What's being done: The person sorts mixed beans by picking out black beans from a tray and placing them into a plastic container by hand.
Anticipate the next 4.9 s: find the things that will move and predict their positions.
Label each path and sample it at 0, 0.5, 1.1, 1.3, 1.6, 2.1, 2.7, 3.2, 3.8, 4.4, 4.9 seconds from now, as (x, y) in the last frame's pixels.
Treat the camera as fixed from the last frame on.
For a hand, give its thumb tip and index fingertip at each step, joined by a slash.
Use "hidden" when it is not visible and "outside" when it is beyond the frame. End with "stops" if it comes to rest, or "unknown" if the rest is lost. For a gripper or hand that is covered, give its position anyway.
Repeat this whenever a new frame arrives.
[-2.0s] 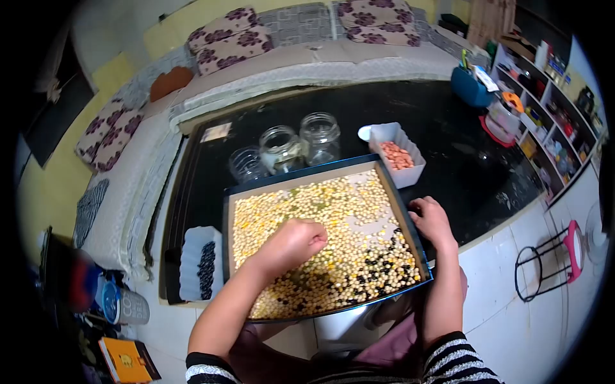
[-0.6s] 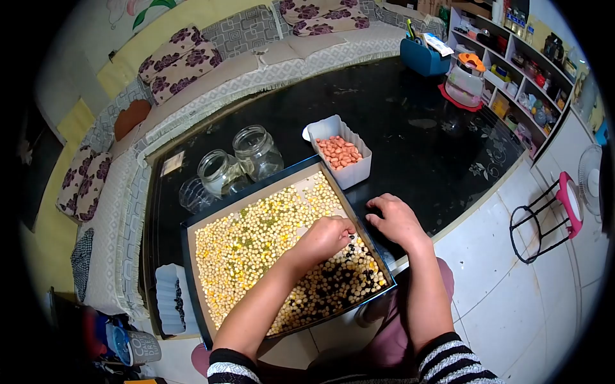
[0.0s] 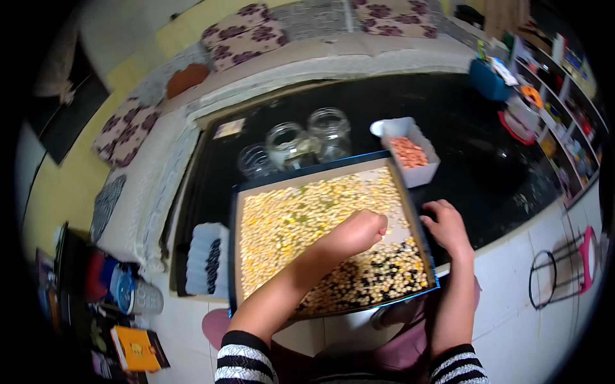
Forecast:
left hand: (379, 235)/(377, 232) (209, 252)/(208, 247) (242, 249)/(241, 244) (286, 246)/(287, 241) (394, 245)/(397, 240) (403, 242)/(406, 237) (406, 242)/(408, 239) (409, 249)/(411, 244) (409, 244)/(412, 240) (412, 250)/(413, 245) (411, 249)/(410, 244)

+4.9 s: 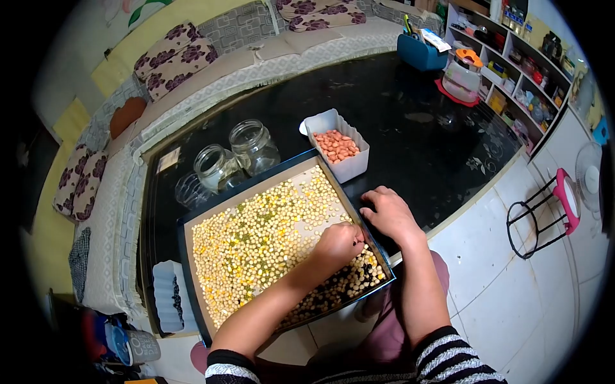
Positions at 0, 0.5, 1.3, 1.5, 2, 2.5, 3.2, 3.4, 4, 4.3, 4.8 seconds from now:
pinch of black beans: (355, 242) (345, 240) (154, 295) hidden hidden hidden hidden hidden hidden hidden hidden
left hand: (361, 244)/(358, 239) (349, 242)/(349, 236) (161, 298)/(159, 293) (166, 303)/(164, 294) (183, 292)/(183, 284) (306, 261)/(310, 255) (319, 254)/(322, 248) (320, 251)/(318, 250) (332, 257)/(334, 253) (328, 258)/(329, 252) (334, 258)/(331, 255)
right hand: (365, 210)/(367, 198) (365, 209)/(367, 198) (368, 200)/(368, 193) (368, 197)/(370, 190) (365, 205)/(365, 196) (364, 208)/(365, 198) unknown

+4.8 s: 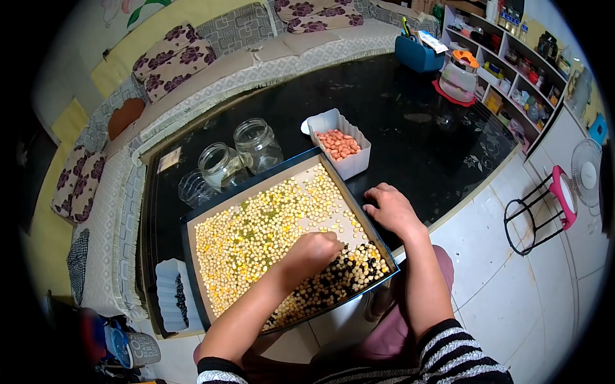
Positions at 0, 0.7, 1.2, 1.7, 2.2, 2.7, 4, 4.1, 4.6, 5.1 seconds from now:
left hand: (339, 253)/(336, 250) (200, 271)/(199, 266) (168, 301)/(166, 293) (287, 282)/(291, 263) (353, 280)/(369, 249) (321, 222)/(320, 209) (330, 217)/(332, 213) (335, 217)/(339, 214) (335, 214)/(338, 207) (335, 226)/(332, 219)

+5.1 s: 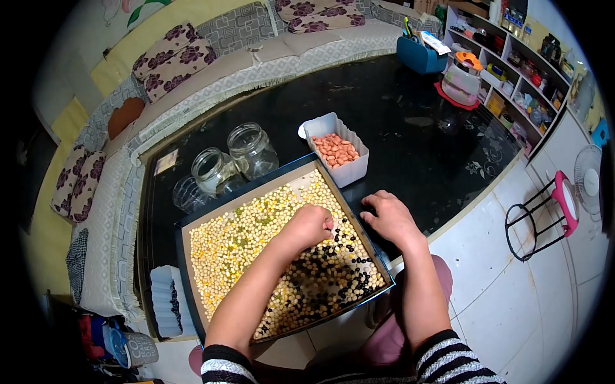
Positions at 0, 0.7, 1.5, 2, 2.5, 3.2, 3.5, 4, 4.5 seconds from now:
left hand: (330, 235)/(327, 228) (243, 246)/(242, 237) (162, 296)/(160, 289) (290, 256)/(293, 250) (297, 251)/(303, 242) (295, 248)/(296, 245) (307, 251)/(308, 247) (304, 262)/(304, 256) (191, 283)/(192, 275)

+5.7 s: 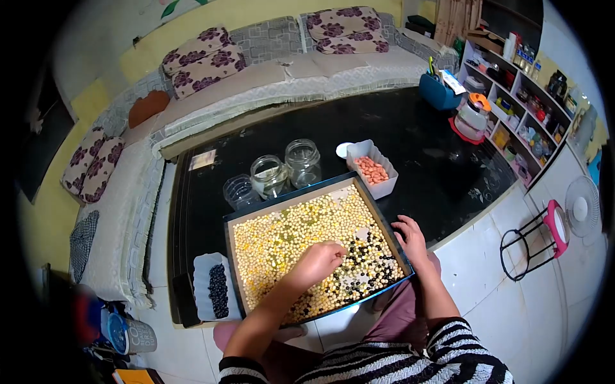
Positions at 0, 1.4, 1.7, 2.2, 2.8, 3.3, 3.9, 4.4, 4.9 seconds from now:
left hand: (339, 259)/(343, 254) (235, 272)/(235, 269) (219, 287)/(218, 282) (276, 243)/(275, 239) (349, 248)/(349, 249) (357, 237)/(357, 237) (350, 244)/(351, 242) (344, 242)/(342, 240) (220, 278)/(218, 274)

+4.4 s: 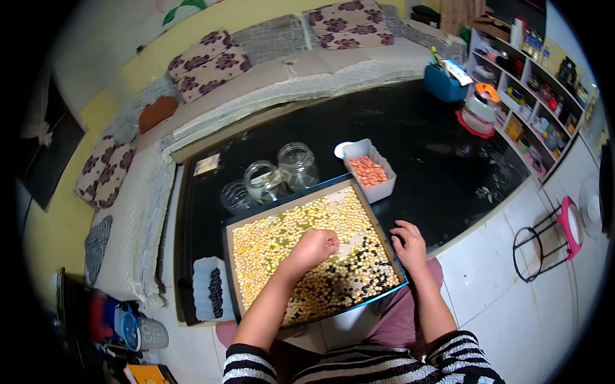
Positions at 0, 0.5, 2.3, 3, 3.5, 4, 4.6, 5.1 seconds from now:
left hand: (336, 248)/(334, 246) (213, 281)/(212, 277) (356, 247)/(360, 240) (357, 243)/(358, 242) (362, 239)/(362, 236) (362, 231)/(364, 228) (364, 233)/(368, 230) (365, 238)/(365, 233)

